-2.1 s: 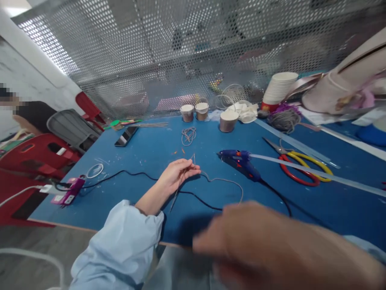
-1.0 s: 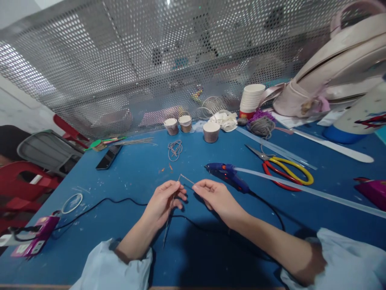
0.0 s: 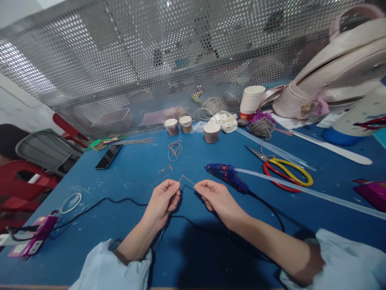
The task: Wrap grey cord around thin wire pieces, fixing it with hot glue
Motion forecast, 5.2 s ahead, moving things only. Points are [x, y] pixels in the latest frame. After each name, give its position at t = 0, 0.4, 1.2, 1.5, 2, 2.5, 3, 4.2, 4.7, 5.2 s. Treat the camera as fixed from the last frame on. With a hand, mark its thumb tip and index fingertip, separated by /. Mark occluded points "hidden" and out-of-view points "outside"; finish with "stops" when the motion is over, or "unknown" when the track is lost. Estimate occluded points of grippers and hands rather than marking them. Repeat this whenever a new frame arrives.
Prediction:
length of grey cord: [195, 185] [194, 186] [192, 191] [191, 192] [191, 192] [191, 192] [191, 192] [191, 193] [190, 202] [213, 205]
left hand: [181, 181]/[178, 190] [182, 183]/[177, 187] [183, 183]/[183, 188] [184, 183]/[184, 189] [183, 183]/[180, 188] [185, 185]/[184, 190] [185, 184]/[186, 189] [185, 186]/[182, 191] [178, 181]/[175, 185] [178, 182]/[174, 186]
right hand: [195, 185]/[196, 191] [194, 186]/[195, 191] [191, 190]/[192, 196] [190, 191]/[192, 198] [190, 192]/[192, 198] [190, 191]/[191, 198] [190, 191]/[191, 198] [189, 192]/[191, 198] [188, 204]/[190, 212] [230, 186]/[239, 185]

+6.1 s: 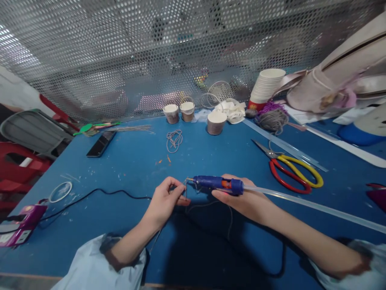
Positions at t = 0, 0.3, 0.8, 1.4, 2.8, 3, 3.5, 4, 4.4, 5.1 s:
length of grey cord: [209, 205] [209, 205] [209, 205] [209, 206] [214, 204] [213, 203] [214, 203] [206, 205] [204, 205] [199, 205]
blue hot glue gun: [217, 185] [216, 188] [216, 189] [215, 195] [220, 184] [225, 173] [239, 166] [215, 190] [212, 192] [211, 197]
right hand: [214, 191]/[220, 193] [213, 193]/[220, 196] [213, 194]/[220, 197] [213, 200]/[223, 203] [213, 188]/[221, 192] [217, 178]/[223, 188] [227, 170]/[230, 181] [211, 196]/[217, 198] [208, 196]/[214, 199] [207, 199]/[212, 202]

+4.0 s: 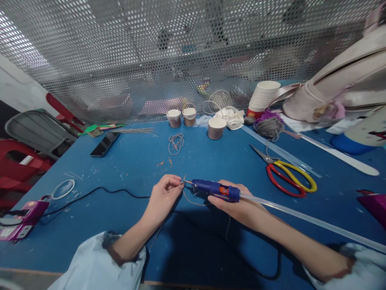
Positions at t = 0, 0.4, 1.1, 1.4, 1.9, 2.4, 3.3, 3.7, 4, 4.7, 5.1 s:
length of grey cord: [205, 205] [203, 205] [199, 205] [199, 205] [202, 206] [202, 206] [209, 206] [189, 188] stops
blue hot glue gun: [215, 190] [212, 192] [210, 197] [211, 197] [213, 194] [213, 194] [222, 173] stops
right hand: [210, 196]/[216, 198] [208, 196]/[213, 199] [207, 199]/[211, 203] [207, 200]/[212, 203] [207, 198]/[212, 202] [208, 198]/[214, 203] [240, 197]/[246, 200] [185, 187]/[181, 182] [184, 187]/[185, 189] stops

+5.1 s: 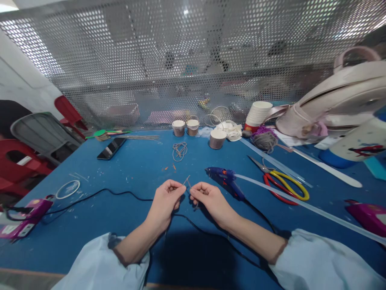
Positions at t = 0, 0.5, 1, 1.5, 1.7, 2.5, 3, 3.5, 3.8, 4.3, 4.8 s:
thin wire with cord-wrapped tip: [183, 184] [184, 185] [185, 186] [186, 187] [186, 186] [183, 183] [186, 186] [188, 189] [188, 190] [192, 192] [187, 184]
length of grey cord: [192, 191] [191, 190] [191, 191] [191, 192] [192, 192] [192, 191] [193, 191] [194, 193] [193, 193] [206, 203] [215, 210]
left hand: [187, 185]/[181, 188] [186, 184]/[182, 189] [187, 184]/[185, 190] [190, 188]/[185, 192] [191, 188]/[186, 193] [187, 183]/[189, 188] [189, 186]/[190, 192] [191, 189]/[193, 196] [193, 190]/[193, 197] [193, 193]/[195, 198] [189, 188]/[193, 194]
right hand: [189, 190]/[190, 194] [189, 191]/[190, 195] [188, 191]/[190, 195] [189, 191]/[190, 195] [190, 191]/[191, 195] [189, 192]/[192, 196] [191, 192]/[191, 197] [190, 192]/[189, 190] [190, 193]/[192, 192] [197, 183]/[198, 183] [238, 196]/[245, 197]

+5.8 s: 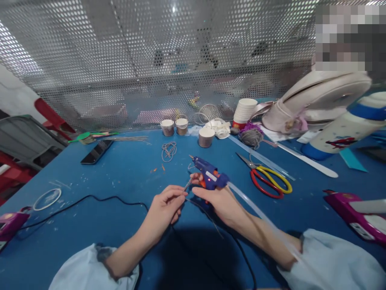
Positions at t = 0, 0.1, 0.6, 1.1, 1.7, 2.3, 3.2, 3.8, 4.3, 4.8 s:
thin wire with cord-wrapped tip: [184, 190] [184, 192] [182, 186] [179, 189] [173, 183] [176, 184] stops
length of grey cord: [212, 221] [213, 223] [197, 193] [198, 197] [209, 194] [211, 209] [209, 208] stops
blue hot glue gun: [209, 175] [209, 176] [213, 176] [210, 177] [226, 166] [210, 192] [212, 194] [213, 193] [213, 193] [209, 198]
left hand: [187, 196]/[189, 197] [188, 196]/[190, 198] [184, 193]/[182, 196] [182, 194]/[178, 199] [175, 190]/[170, 193] [176, 190]/[175, 194] [179, 191]/[178, 197] stops
right hand: [194, 186]/[198, 180] [190, 186]/[195, 184] [197, 183]/[201, 180] [195, 185]/[199, 183] [211, 173]/[213, 169] [202, 198]/[208, 205] [202, 199]/[207, 204] [202, 197]/[211, 205] [203, 198]/[209, 206] [200, 203]/[210, 211]

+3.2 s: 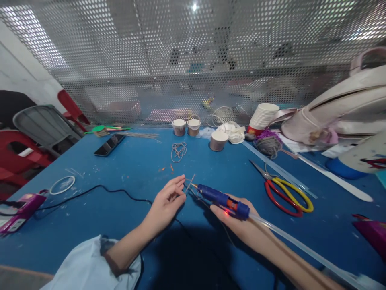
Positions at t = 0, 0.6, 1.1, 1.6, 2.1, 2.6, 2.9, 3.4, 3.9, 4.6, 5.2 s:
length of grey cord: [219, 217] [219, 219] [219, 219] [216, 219] hidden hidden hidden hidden [209, 214] [205, 210] [198, 192]
blue hot glue gun: [223, 202] [224, 202] [223, 202] [219, 207] [215, 210] [216, 209] [218, 208] [217, 208] [222, 182] stops
left hand: [188, 194]/[186, 200] [188, 195]/[187, 201] [188, 195]/[187, 201] [187, 194]/[186, 200] [187, 194]/[186, 199] [187, 194]/[186, 199] [187, 194]/[185, 200] [186, 193]/[184, 199] [184, 193]/[182, 199] [188, 203]/[185, 207] [191, 204]/[187, 208]
right hand: [212, 206]/[217, 213] [213, 204]/[222, 214] [213, 206]/[219, 214] [210, 211]/[220, 220] [207, 213]/[218, 223] [208, 213]/[220, 223] [208, 211]/[220, 221] [208, 211]/[217, 220] [217, 185]/[219, 185] [209, 202]/[207, 202] [195, 192]/[195, 193]

